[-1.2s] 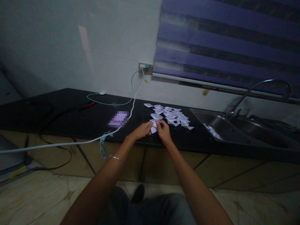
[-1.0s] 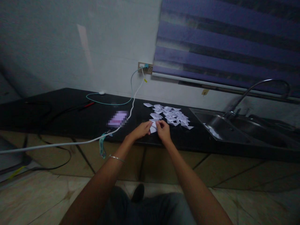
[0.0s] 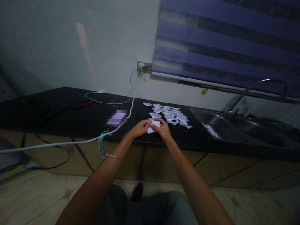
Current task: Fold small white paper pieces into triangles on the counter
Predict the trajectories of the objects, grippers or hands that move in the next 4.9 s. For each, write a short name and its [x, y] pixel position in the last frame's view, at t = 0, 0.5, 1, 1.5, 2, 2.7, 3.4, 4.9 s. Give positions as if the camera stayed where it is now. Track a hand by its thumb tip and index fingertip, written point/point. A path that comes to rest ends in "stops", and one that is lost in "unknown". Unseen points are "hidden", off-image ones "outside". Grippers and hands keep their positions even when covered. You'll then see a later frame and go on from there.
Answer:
small white paper piece: [154, 126] [154, 125] [153, 124] [153, 123] [153, 122] [152, 129] [150, 127] [148, 129]
left hand: [153, 123]/[151, 128] [152, 121]/[149, 127] [153, 122]/[151, 126] [150, 119]/[147, 126] [149, 117]/[148, 126] [151, 123]/[150, 127] [149, 122]/[147, 126] [149, 122]/[148, 125]
right hand: [151, 125]/[154, 120] [153, 124]/[152, 122] [152, 124]/[152, 123] [152, 124]/[151, 124] [152, 125]/[149, 120] [152, 124]/[152, 122] [154, 124]/[154, 123] [148, 126]/[149, 128]

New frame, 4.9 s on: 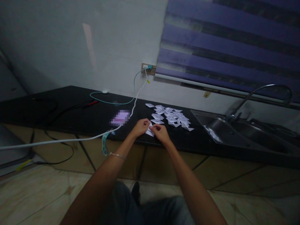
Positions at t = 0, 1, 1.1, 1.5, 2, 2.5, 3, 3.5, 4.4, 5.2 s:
small white paper piece: [150, 130] [152, 128] [152, 128] [151, 129] [152, 129] [151, 131] [154, 127] [152, 123] stops
right hand: [150, 127]/[151, 129] [153, 128]/[154, 127] [153, 128]/[154, 127] [153, 128]/[155, 127] [153, 128]/[155, 127] [155, 127]/[155, 126] [158, 124]/[159, 121] [154, 126]/[153, 122] [155, 127]/[155, 124] [155, 127]/[157, 120]

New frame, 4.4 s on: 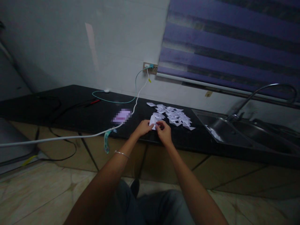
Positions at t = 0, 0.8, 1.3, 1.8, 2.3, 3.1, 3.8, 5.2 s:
left hand: [154, 125]/[152, 128] [155, 121]/[154, 125] [157, 124]/[153, 128] [154, 117]/[152, 126] [152, 118]/[149, 125] [152, 118]/[152, 119] [153, 118]/[153, 122] [151, 116]/[151, 116]
right hand: [156, 126]/[156, 123] [156, 126]/[159, 118] [156, 125]/[155, 125] [157, 125]/[155, 125] [159, 122]/[158, 126] [162, 121]/[159, 122] [160, 123]/[159, 123] [163, 121]/[162, 124]

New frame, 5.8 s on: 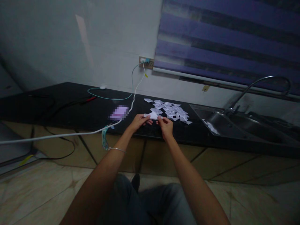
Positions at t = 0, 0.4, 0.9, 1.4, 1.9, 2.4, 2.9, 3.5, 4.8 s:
left hand: [151, 116]/[152, 121] [149, 113]/[152, 120] [153, 118]/[154, 123] [147, 110]/[153, 121] [149, 113]/[146, 116] [147, 113]/[144, 114] [145, 116]/[144, 114] [151, 118]/[151, 119] [152, 120]/[151, 122]
right hand: [159, 117]/[157, 119] [159, 117]/[161, 114] [157, 118]/[158, 119] [160, 116]/[160, 116] [156, 118]/[153, 119] [152, 123]/[151, 119] [152, 124]/[151, 122] [153, 123]/[157, 121] [153, 122]/[152, 122]

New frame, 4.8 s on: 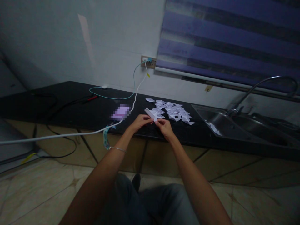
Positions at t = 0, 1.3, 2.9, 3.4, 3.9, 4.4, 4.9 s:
small white paper piece: [152, 115] [150, 126] [151, 127] [152, 126] [155, 127] [153, 124] [154, 123]
left hand: [154, 120]/[153, 123] [154, 123]/[154, 125] [155, 119]/[154, 124] [154, 119]/[152, 124] [153, 125]/[153, 125] [154, 126]/[155, 128] [156, 120]/[152, 123]

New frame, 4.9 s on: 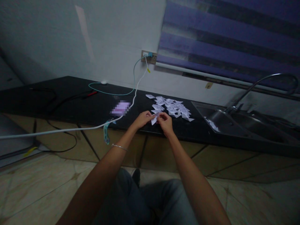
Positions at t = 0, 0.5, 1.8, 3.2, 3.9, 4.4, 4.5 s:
left hand: [156, 116]/[151, 119] [157, 112]/[154, 121] [156, 117]/[153, 121] [153, 114]/[152, 115] [153, 114]/[151, 115] [153, 114]/[151, 113] [152, 114]/[151, 112]
right hand: [157, 117]/[159, 116] [157, 116]/[158, 115] [154, 118]/[153, 119] [158, 115]/[156, 114] stops

